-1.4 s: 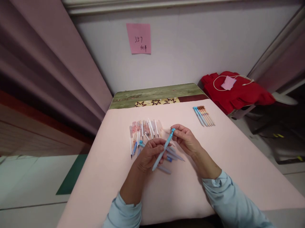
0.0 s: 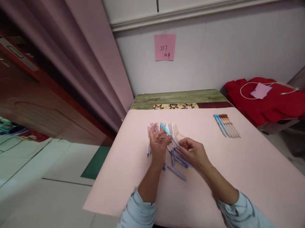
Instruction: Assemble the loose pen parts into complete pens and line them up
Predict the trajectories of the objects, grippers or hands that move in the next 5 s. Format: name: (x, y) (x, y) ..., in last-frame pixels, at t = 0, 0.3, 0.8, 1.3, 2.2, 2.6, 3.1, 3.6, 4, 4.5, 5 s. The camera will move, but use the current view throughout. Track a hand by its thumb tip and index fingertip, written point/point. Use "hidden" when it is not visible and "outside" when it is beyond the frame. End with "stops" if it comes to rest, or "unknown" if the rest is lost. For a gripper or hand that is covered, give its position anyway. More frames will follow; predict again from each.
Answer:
light blue pen: (172, 137) (170, 140) (170, 137) (213, 117) (218, 121) (219, 125) stops
small turquoise pen cap: (162, 125) (160, 128) (160, 128) (209, 108) (214, 114) stops
pale blue lower pen barrel: hidden hidden hidden hidden hidden hidden (183, 148) (188, 143) stops
left hand: (171, 136)/(158, 126) (168, 135)/(159, 127) (168, 135)/(159, 125) (162, 130)/(148, 124) (160, 129)/(150, 125) (147, 130)/(144, 127) (139, 135)/(136, 133) (143, 152)/(139, 149) stops
right hand: (177, 147)/(179, 147) (176, 148)/(179, 150) (176, 146)/(177, 145) (218, 127)/(218, 129) (221, 128)/(224, 130) (200, 138)/(199, 142) (187, 152)/(190, 154) (194, 147)/(194, 149) (195, 144)/(194, 144) (195, 144)/(196, 138) (196, 144)/(194, 141)

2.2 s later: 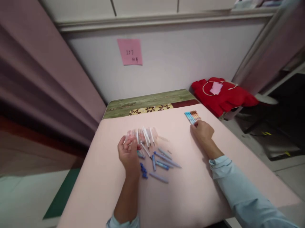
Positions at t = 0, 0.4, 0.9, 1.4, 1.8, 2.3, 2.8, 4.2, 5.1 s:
pale blue lower pen barrel: hidden hidden (162, 153) (166, 146) (168, 144) (169, 144) (167, 145) (175, 142) (169, 148)
left hand: (135, 140)/(125, 137) (121, 144)/(118, 141) (110, 152)/(108, 150) (119, 171)/(115, 167) (121, 169)/(117, 165) (121, 169)/(117, 165) (120, 169)/(115, 166) unknown
right hand: (192, 125)/(195, 126) (175, 140)/(176, 143) (167, 156)/(170, 157) (172, 149)/(172, 151) (172, 146)/(172, 146) (173, 147)/(173, 139) (172, 147)/(171, 144) (176, 145)/(172, 141) (173, 149)/(171, 144)

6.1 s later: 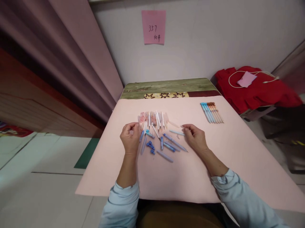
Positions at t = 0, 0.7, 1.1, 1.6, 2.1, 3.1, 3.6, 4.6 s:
left hand: (137, 125)/(138, 124) (129, 127)/(129, 127) stops
right hand: (185, 129)/(183, 127) (196, 125)/(194, 124) (196, 126)/(194, 124) (189, 129)/(188, 129) (189, 129)/(188, 129) (190, 129)/(189, 129) stops

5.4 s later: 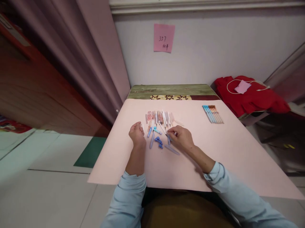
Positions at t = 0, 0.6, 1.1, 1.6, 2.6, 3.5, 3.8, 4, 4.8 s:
light blue upper pen barrel: (158, 132) (165, 132) (181, 131) (180, 134) (180, 134) (180, 134) (180, 134) (181, 131) (156, 114)
white ink refill: hidden hidden (133, 128) (135, 131) (140, 126) (150, 124) (150, 124) hidden hidden
left hand: (140, 124)/(140, 123) (141, 125)/(137, 124) (137, 130)/(133, 126) (137, 131)/(133, 129) (141, 130)/(139, 130) (159, 130)/(158, 134) (159, 129)/(158, 133) (160, 126)/(159, 129) (157, 111)/(158, 113)
right hand: (171, 133)/(169, 133) (171, 135)/(172, 136) (188, 134)/(188, 135) (190, 133)/(188, 133) (194, 130)/(191, 130) (187, 134)/(186, 135) (185, 136)/(185, 136) (186, 135)/(186, 135) (185, 120)/(184, 122)

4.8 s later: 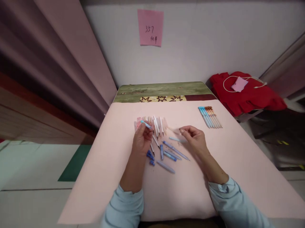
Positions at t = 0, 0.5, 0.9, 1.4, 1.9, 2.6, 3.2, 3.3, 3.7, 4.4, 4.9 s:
light blue upper pen barrel: (146, 125) (133, 124) (137, 125) (135, 125) (122, 127) (124, 127) (126, 127) (125, 127) (157, 129) (160, 130) (164, 133)
periwinkle blue pen: (176, 150) (173, 147) (181, 135) (180, 138) (179, 139) (174, 140) stops
left hand: (146, 122)/(148, 123) (130, 122)/(134, 123) (134, 122)/(138, 123) (131, 122)/(137, 123) (117, 126)/(123, 124) (121, 126)/(124, 124) (122, 126)/(125, 124) (123, 125)/(126, 124) (157, 128)/(156, 129) (161, 130)/(161, 131) (162, 130)/(162, 133)
right hand: (181, 131)/(179, 132) (177, 150)/(182, 152) (184, 138)/(188, 141) (184, 138)/(186, 141) (184, 136)/(185, 137) (151, 142)/(150, 141) (149, 144)/(151, 146) (150, 142)/(152, 144) (172, 133)/(171, 132) (172, 134)/(171, 135) (171, 133)/(172, 135)

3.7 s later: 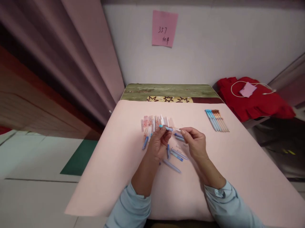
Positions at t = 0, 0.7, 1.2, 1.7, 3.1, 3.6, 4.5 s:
light blue upper pen barrel: (166, 128) (169, 129) (173, 132) (157, 125) (172, 132) (175, 134) (155, 125)
left hand: (165, 126)/(165, 127) (170, 129)/(169, 130) (171, 129)/(170, 132) (156, 124)/(157, 126) (171, 130)/(171, 132) (175, 132)/(174, 134) (151, 125)/(153, 124)
right hand: (181, 132)/(179, 132) (181, 133)/(180, 134) (180, 132)/(181, 135) (189, 143)/(189, 146) (182, 135)/(184, 135) (177, 139)/(182, 138) (189, 135)/(190, 138)

